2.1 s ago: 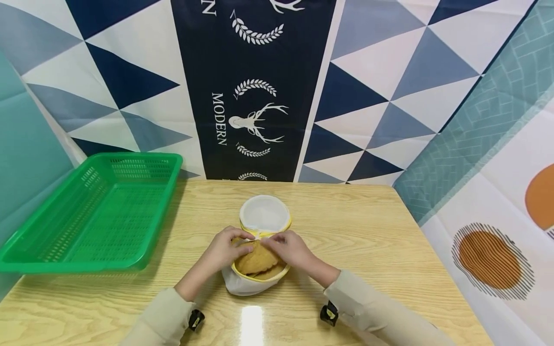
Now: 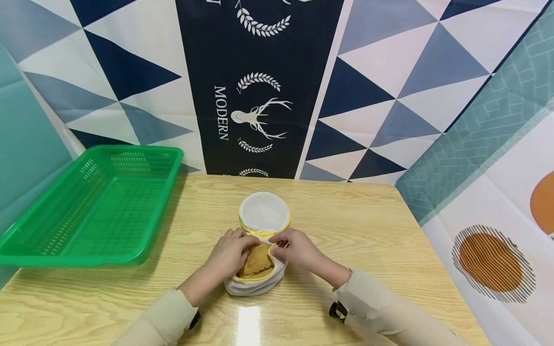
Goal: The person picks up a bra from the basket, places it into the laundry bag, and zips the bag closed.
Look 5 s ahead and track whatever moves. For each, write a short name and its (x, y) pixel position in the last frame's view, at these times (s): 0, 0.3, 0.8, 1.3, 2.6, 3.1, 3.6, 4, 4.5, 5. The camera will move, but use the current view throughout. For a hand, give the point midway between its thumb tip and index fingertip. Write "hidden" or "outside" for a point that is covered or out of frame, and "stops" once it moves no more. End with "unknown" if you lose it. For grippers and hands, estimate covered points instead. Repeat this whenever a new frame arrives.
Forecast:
mustard yellow bra: (256, 262) (255, 260) (254, 261) (258, 265) hidden (243, 248) hidden hidden hidden hidden
left hand: (265, 248) (262, 242) (252, 233) (263, 233) (264, 248) (249, 233) (234, 227) (235, 223) (235, 218) (235, 216)
right hand: (279, 246) (280, 250) (271, 255) (269, 256) (290, 225) (292, 225) (302, 231) (301, 229) (300, 224) (300, 221)

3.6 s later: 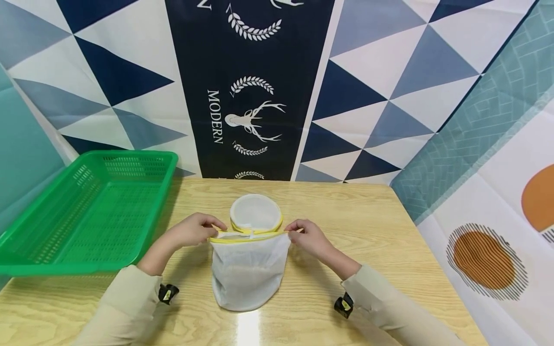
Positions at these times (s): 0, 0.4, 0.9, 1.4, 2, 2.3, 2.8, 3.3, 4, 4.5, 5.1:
left hand: (230, 231) (231, 226) (230, 221) (230, 219) (233, 221) (234, 222) (235, 221) (238, 220) (238, 215) stops
right hand: (297, 233) (297, 231) (296, 226) (296, 223) (294, 223) (293, 223) (292, 224) (288, 225) (289, 219) stops

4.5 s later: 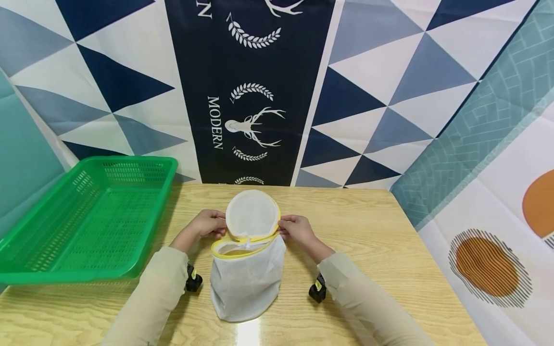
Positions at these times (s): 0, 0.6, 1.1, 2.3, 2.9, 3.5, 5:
left hand: (237, 220) (235, 221) (234, 221) (229, 227) (225, 233) (224, 238) (231, 236)
right hand: (288, 220) (287, 220) (288, 221) (287, 224) (286, 228) (286, 232) (279, 224)

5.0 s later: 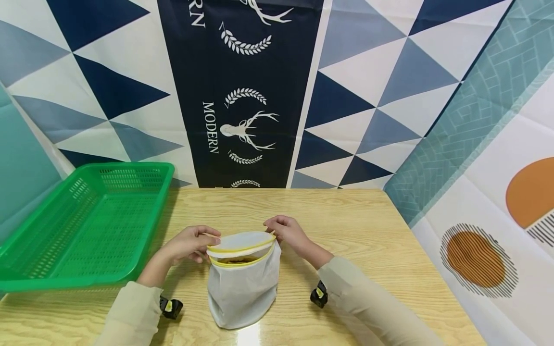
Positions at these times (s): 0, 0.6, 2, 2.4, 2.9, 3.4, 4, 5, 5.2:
left hand: (228, 238) (229, 237) (233, 235) (233, 227) (247, 232) (249, 234) (244, 230) stops
right hand: (275, 224) (266, 230) (260, 236) (260, 237) (258, 237) (258, 235) (251, 235) stops

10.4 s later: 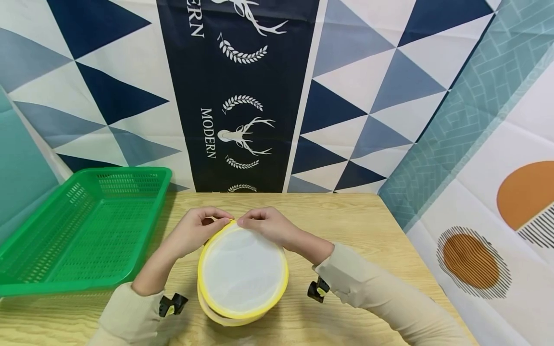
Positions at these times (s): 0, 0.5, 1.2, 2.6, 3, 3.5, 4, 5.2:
left hand: (240, 222) (239, 222) (238, 223) (236, 224) (238, 224) (236, 227) (238, 226) (225, 229)
right hand: (247, 224) (249, 224) (251, 222) (251, 229) (244, 229) (247, 230) (244, 231) (257, 235)

